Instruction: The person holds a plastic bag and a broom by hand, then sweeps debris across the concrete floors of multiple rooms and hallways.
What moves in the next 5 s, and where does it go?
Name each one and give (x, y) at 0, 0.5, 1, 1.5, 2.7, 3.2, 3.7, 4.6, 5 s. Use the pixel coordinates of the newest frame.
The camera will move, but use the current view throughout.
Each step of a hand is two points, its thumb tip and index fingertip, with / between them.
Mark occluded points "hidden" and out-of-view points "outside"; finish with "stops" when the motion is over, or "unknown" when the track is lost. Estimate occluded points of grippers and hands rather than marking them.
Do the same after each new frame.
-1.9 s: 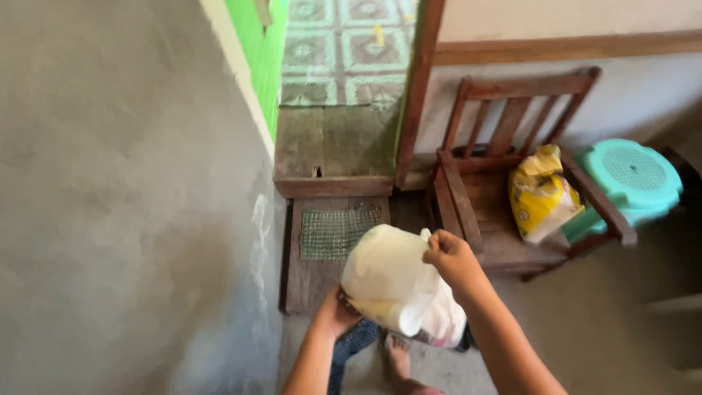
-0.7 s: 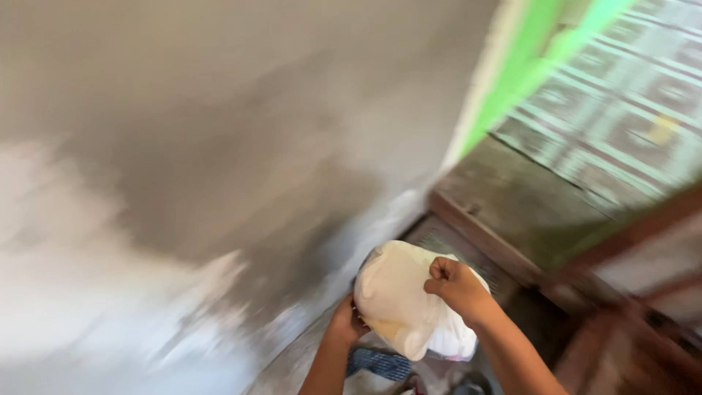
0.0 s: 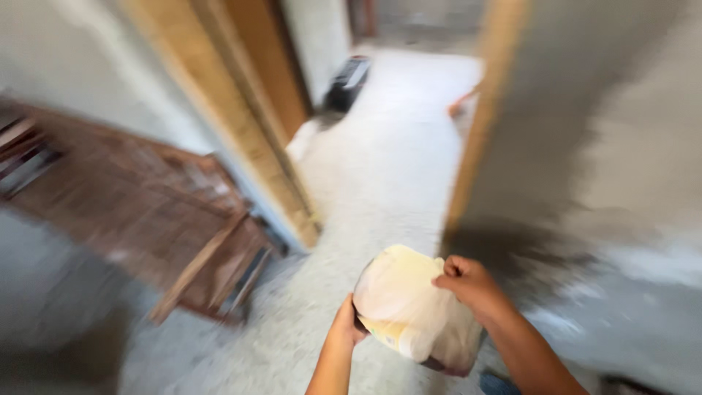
white plastic bag: (415, 307) (355, 232) (391, 164) (428, 124) (561, 109) (566, 107) stops
broom with pink-tipped bristles: (465, 99) (465, 99) (465, 99) (465, 99) (465, 99) (465, 99) (480, 93) (577, 80) (563, 97)
left hand: (355, 290)/(377, 290) (295, 239)/(315, 233) (348, 146)/(362, 151) (379, 91)/(388, 94) (444, 17)/(450, 18) outside outside outside outside
right hand: (434, 281)/(455, 280) (351, 169)/(368, 167) (389, 95)/(396, 98) (436, 51)/(442, 51) (551, 50)/(552, 53) (526, 16)/(536, 23) (520, 10)/(517, 16) (580, 11)/(584, 15) (584, 21)/(585, 26)

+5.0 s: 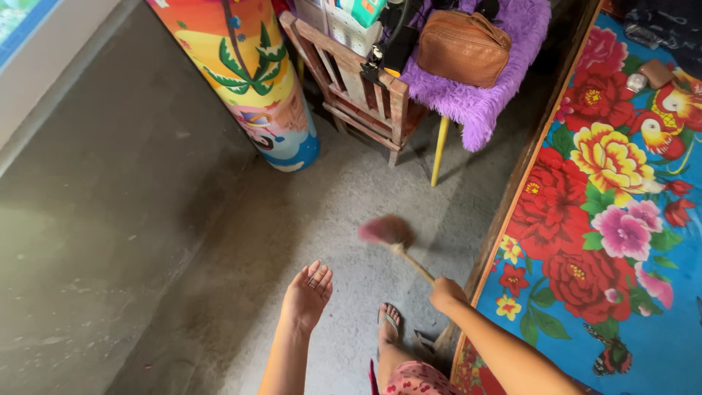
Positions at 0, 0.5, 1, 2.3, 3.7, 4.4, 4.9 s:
broom with pink-tipped bristles: (406, 256) (413, 227) (405, 250) (386, 219) (427, 271) (462, 243) (485, 191)
left hand: (306, 270)/(319, 263) (316, 269)/(329, 263) (312, 286)/(326, 279) (273, 313)/(286, 301) (327, 271)/(340, 266) (400, 195)/(413, 195) (445, 122)/(455, 126)
right hand: (436, 293)/(437, 288) (446, 267)/(445, 260) (458, 292)/(453, 280) (405, 248)/(406, 244) (473, 303)/(473, 300) (504, 271)/(504, 276) (518, 205)/(516, 213)

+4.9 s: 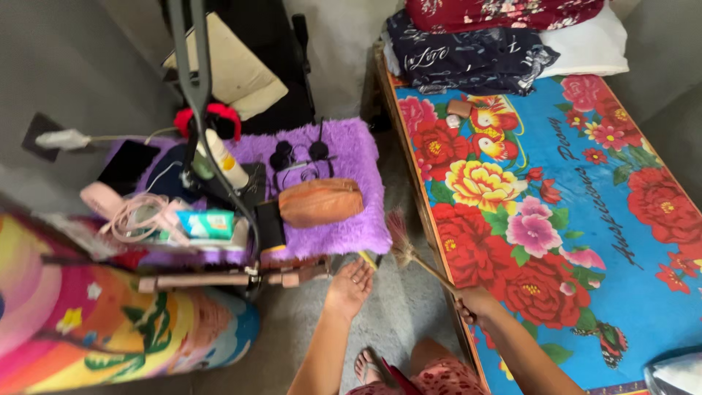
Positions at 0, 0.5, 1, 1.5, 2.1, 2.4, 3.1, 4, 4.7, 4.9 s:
broom with pink-tipped bristles: (419, 261) (406, 196) (390, 130) (366, 99) (379, 120) (383, 113) (400, 169) (425, 281) outside outside
left hand: (351, 266)/(361, 262) (375, 219)/(382, 218) (369, 170)/(369, 170) (363, 177)/(356, 182) (363, 175)/(358, 179) (365, 173)/(358, 176) (383, 203)/(380, 201) (366, 277)/(372, 273) (331, 355)/(340, 352) (330, 360)/(340, 359)
right hand: (454, 290)/(459, 301) (432, 222)/(433, 225) (419, 152)/(417, 155) (387, 112)/(386, 116) (397, 117)/(397, 119) (405, 108)/(405, 109) (426, 184)/(425, 184) (445, 316)/(446, 314) outside outside

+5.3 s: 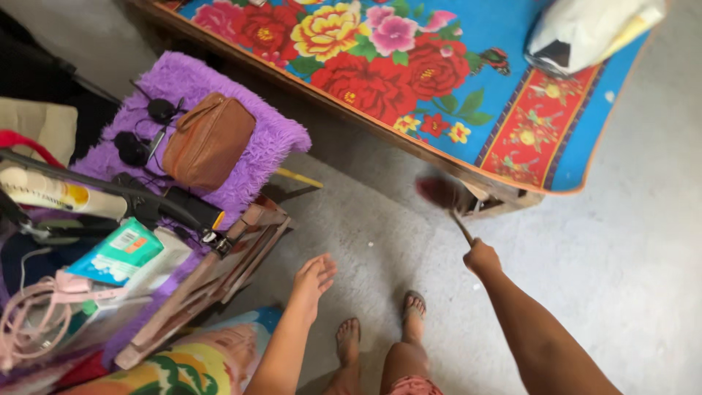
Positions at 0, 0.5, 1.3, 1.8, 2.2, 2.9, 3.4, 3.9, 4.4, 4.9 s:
broom with pink-tipped bristles: (454, 216) (389, 237) (382, 281) (334, 289) (314, 296) (344, 269) (428, 275) (423, 272) (541, 298) (518, 278)
left hand: (318, 264)/(328, 259) (310, 239)/(320, 236) (297, 256)/(309, 252) (271, 263)/(282, 258) (273, 261)/(285, 256) (313, 255)/(318, 247) (345, 235)/(355, 240) (435, 310)/(433, 312) (485, 312)/(482, 312) (500, 276)/(497, 278)
right hand: (472, 252)/(473, 245) (419, 292)/(421, 289) (402, 349)/(401, 350) (355, 331)/(357, 342) (340, 352)/(340, 361) (346, 331)/(343, 333) (430, 323)/(429, 330) (433, 333)/(430, 329) (539, 365)/(535, 351) (530, 329)/(520, 327)

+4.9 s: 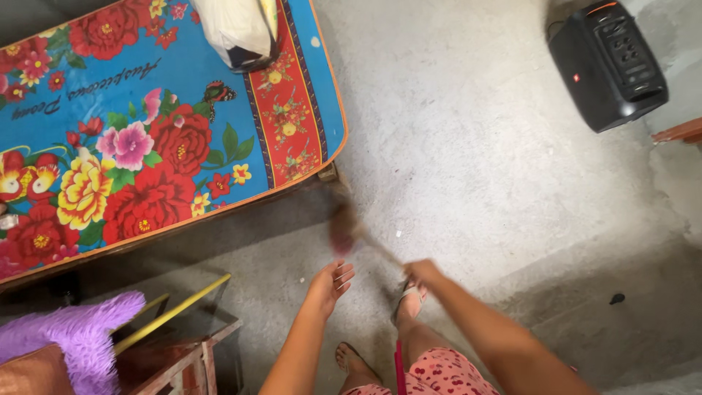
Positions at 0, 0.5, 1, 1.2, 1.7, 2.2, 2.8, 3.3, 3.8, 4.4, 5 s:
broom with pink-tipped bristles: (366, 237) (384, 241) (437, 196) (433, 193) (471, 318) (405, 303) (456, 331) (440, 222) (489, 370) (544, 225) (612, 352)
left hand: (334, 264)/(341, 261) (334, 262)/(342, 258) (341, 231)/(349, 229) (346, 206)/(354, 208) (376, 152)/(383, 160) (394, 171)/(397, 179) (383, 170)/(386, 177) (375, 151)/(380, 159) (385, 156)/(389, 164) (438, 152)/(438, 160) (553, 184)/(549, 192)
right hand: (402, 268)/(398, 270) (446, 278)/(437, 273) (485, 239)/(481, 228) (488, 260)/(495, 257) (425, 388)/(437, 385) (373, 284)/(370, 284) (393, 323)/(404, 329) (393, 256)/(404, 257) (449, 352)/(453, 354) (486, 275)/(500, 272) (565, 359)/(563, 357)

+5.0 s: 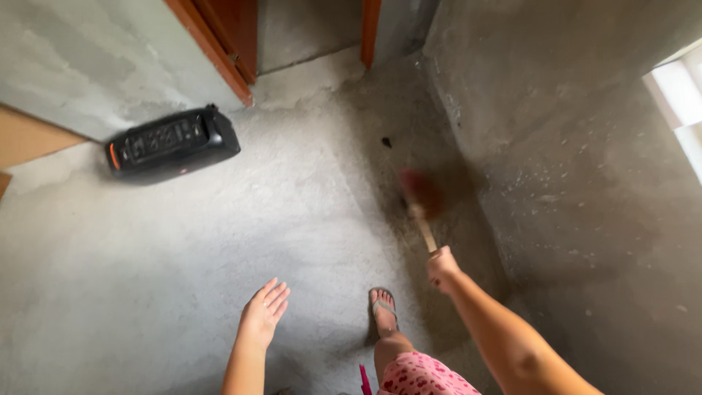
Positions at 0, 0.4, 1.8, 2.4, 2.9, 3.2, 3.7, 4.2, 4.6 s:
broom with pink-tipped bristles: (421, 219) (427, 162) (233, 228) (357, 203) (242, 209) (348, 125) (400, 39) (389, 49) (379, 53)
left hand: (266, 289)/(276, 283) (269, 281)/(278, 276) (173, 295)/(186, 289) (184, 280)/(196, 274) unknown
right hand: (431, 261)/(430, 258) (456, 223)/(456, 210) (262, 258)/(265, 254) (357, 236)/(360, 236) (291, 246)/(290, 239) (374, 174)/(378, 175) (422, 82)/(422, 70) (447, 71)/(441, 64) (418, 68)/(416, 67)

